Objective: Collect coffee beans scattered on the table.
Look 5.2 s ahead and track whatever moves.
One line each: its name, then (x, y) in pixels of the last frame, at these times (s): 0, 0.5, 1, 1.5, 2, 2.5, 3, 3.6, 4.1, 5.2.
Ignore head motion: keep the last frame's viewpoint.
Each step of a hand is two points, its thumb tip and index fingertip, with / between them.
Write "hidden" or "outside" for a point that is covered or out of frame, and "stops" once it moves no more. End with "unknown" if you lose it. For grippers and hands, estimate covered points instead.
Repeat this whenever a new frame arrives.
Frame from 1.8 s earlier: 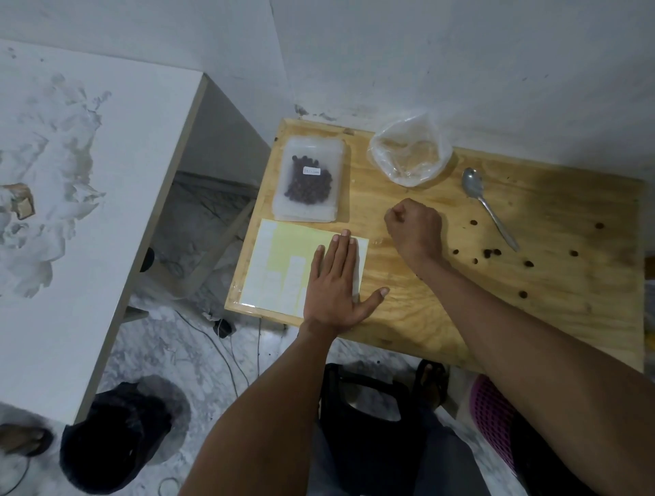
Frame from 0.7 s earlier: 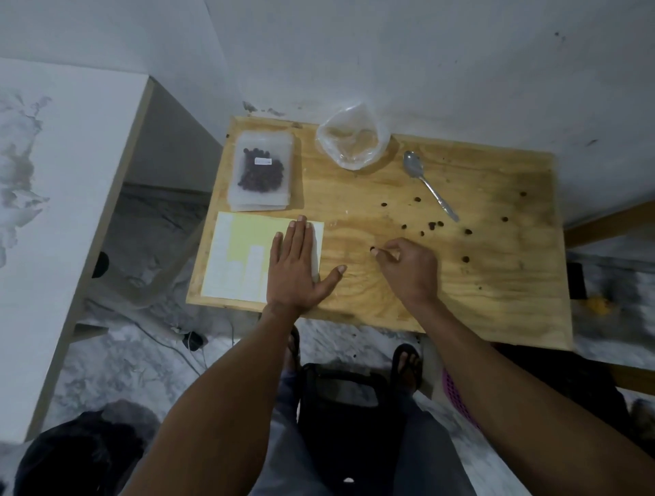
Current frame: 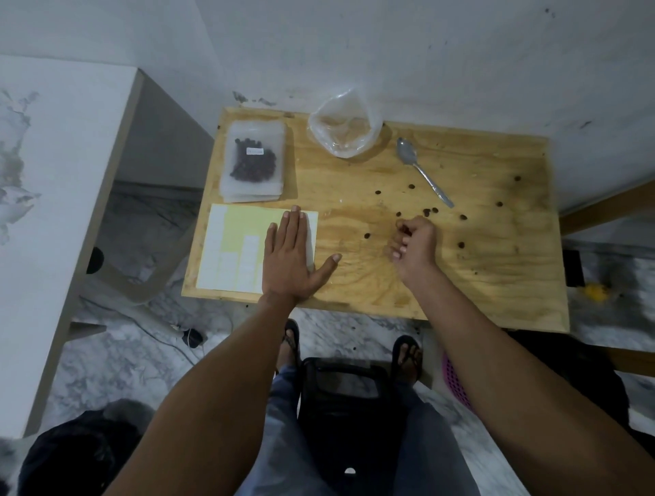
handful of coffee beans: (404, 232) hidden hidden hidden hidden (387, 205) hidden hidden hidden (401, 173)
right hand: (404, 229)/(400, 230) (392, 222)/(392, 230) (381, 214)/(368, 231) (364, 235)/(375, 234) (372, 228)/(373, 234) (387, 196)/(380, 196) (399, 178)/(384, 178) (378, 180)/(388, 199) (381, 177)/(391, 189) (400, 169)/(396, 167)

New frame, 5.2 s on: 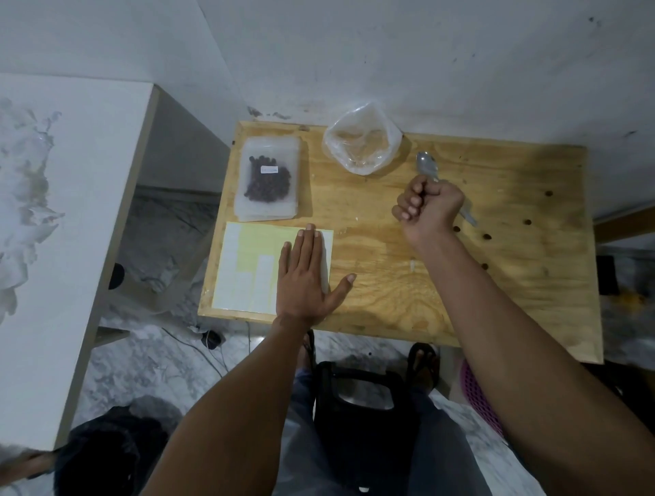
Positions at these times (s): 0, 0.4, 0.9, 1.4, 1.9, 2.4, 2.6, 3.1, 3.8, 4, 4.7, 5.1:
handful of coffee beans: (421, 196) (434, 211) (448, 216) (461, 221) (475, 226) hidden hidden hidden hidden hidden hidden (478, 217)
left hand: (350, 274)/(314, 233) (348, 274)/(313, 234) (382, 268)/(347, 221) (416, 278)/(381, 226) stops
right hand: (419, 191)/(416, 191) (435, 190)/(429, 204) (417, 225)/(426, 235) (420, 230)/(421, 231) (476, 216)/(469, 215) (442, 214)/(462, 237) (451, 215)/(462, 229) (476, 206)/(482, 221) (483, 205)/(467, 226) (467, 201)/(464, 235) (472, 203)/(460, 224) (472, 196)/(470, 203)

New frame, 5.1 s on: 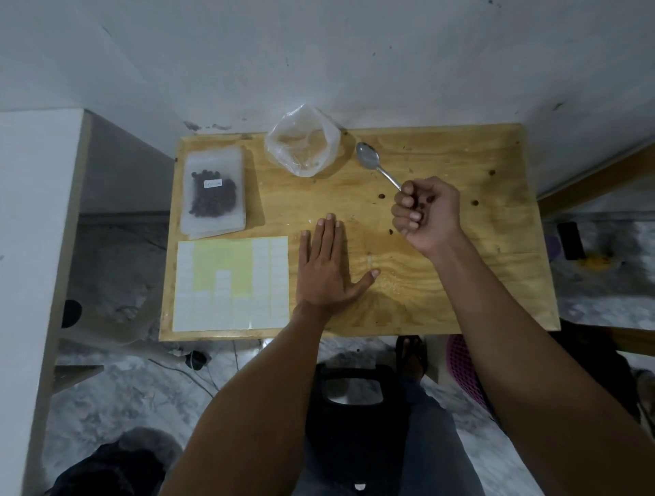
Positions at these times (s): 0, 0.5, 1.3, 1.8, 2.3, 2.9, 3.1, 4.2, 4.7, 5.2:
handful of coffee beans: (420, 206) (416, 212) (411, 223) hidden hidden (404, 200) (407, 203) hidden (453, 214) (461, 233)
right hand: (412, 185)/(409, 193) (389, 212)/(406, 241) (403, 205)/(398, 213) (386, 187)/(399, 211) (377, 182)/(389, 196) (399, 184)/(393, 190) (411, 190)/(389, 187) (450, 209)/(442, 231) (457, 196)/(446, 198) (458, 218)/(446, 220)

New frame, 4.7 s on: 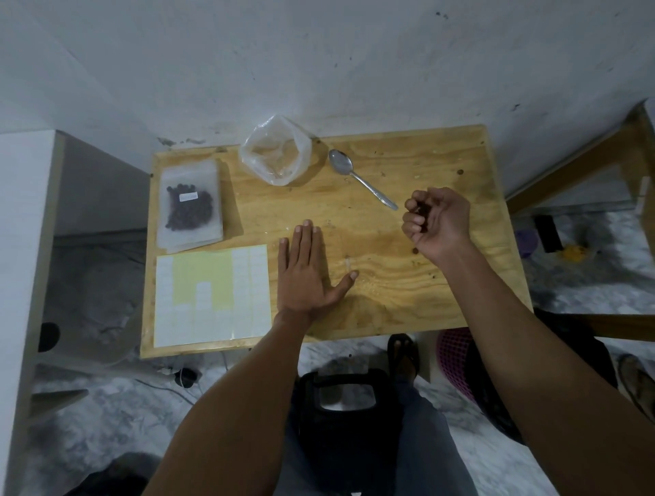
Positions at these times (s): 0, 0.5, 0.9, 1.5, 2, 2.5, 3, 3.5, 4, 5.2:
handful of coffee beans: (423, 213) (433, 232) (437, 229) (444, 225) (450, 221) (458, 209) (465, 198) (472, 187) hidden (410, 186)
left hand: (352, 271)/(312, 229) (352, 271)/(311, 228) (352, 271)/(312, 229) (352, 271)/(312, 229) (352, 271)/(312, 230) (352, 270)/(313, 228) (352, 270)/(313, 227) (352, 271)/(313, 227) (352, 271)/(313, 228) (338, 248)/(314, 226)
right hand: (426, 195)/(414, 199) (430, 217)/(418, 219) (433, 222)/(440, 232) (424, 236)/(428, 252) (450, 210)/(442, 208) (450, 182)/(456, 211) (455, 186)/(444, 207) (470, 176)/(469, 175) (461, 154)/(471, 183) (412, 168)/(410, 170)

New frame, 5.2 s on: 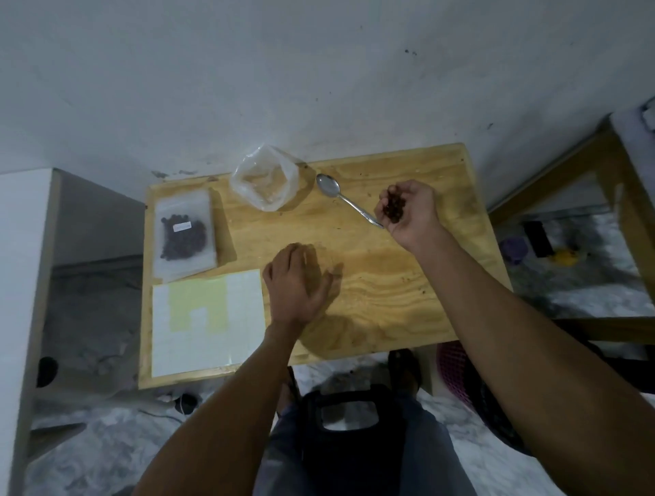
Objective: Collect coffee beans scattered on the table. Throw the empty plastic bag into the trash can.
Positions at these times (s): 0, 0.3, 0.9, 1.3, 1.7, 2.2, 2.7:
clear empty plastic bag: (265, 178) (265, 178) (338, 179) (562, 281) (584, 379) (554, 377) (560, 392)
handful of coffee beans: (394, 207) (390, 221) (429, 237) hidden hidden hidden hidden
left hand: (328, 269)/(305, 249) (258, 201)/(236, 203) (315, 200)/(314, 177) (521, 279)/(538, 255) (557, 356)/(574, 350) (537, 374)/(548, 358) (491, 376)/(483, 364)
right hand: (395, 189)/(392, 192) (385, 192)/(385, 207) (424, 204)/(425, 221) (582, 298)/(577, 312) (612, 422)/(607, 426) (583, 418)/(564, 415) (565, 411)/(552, 407)

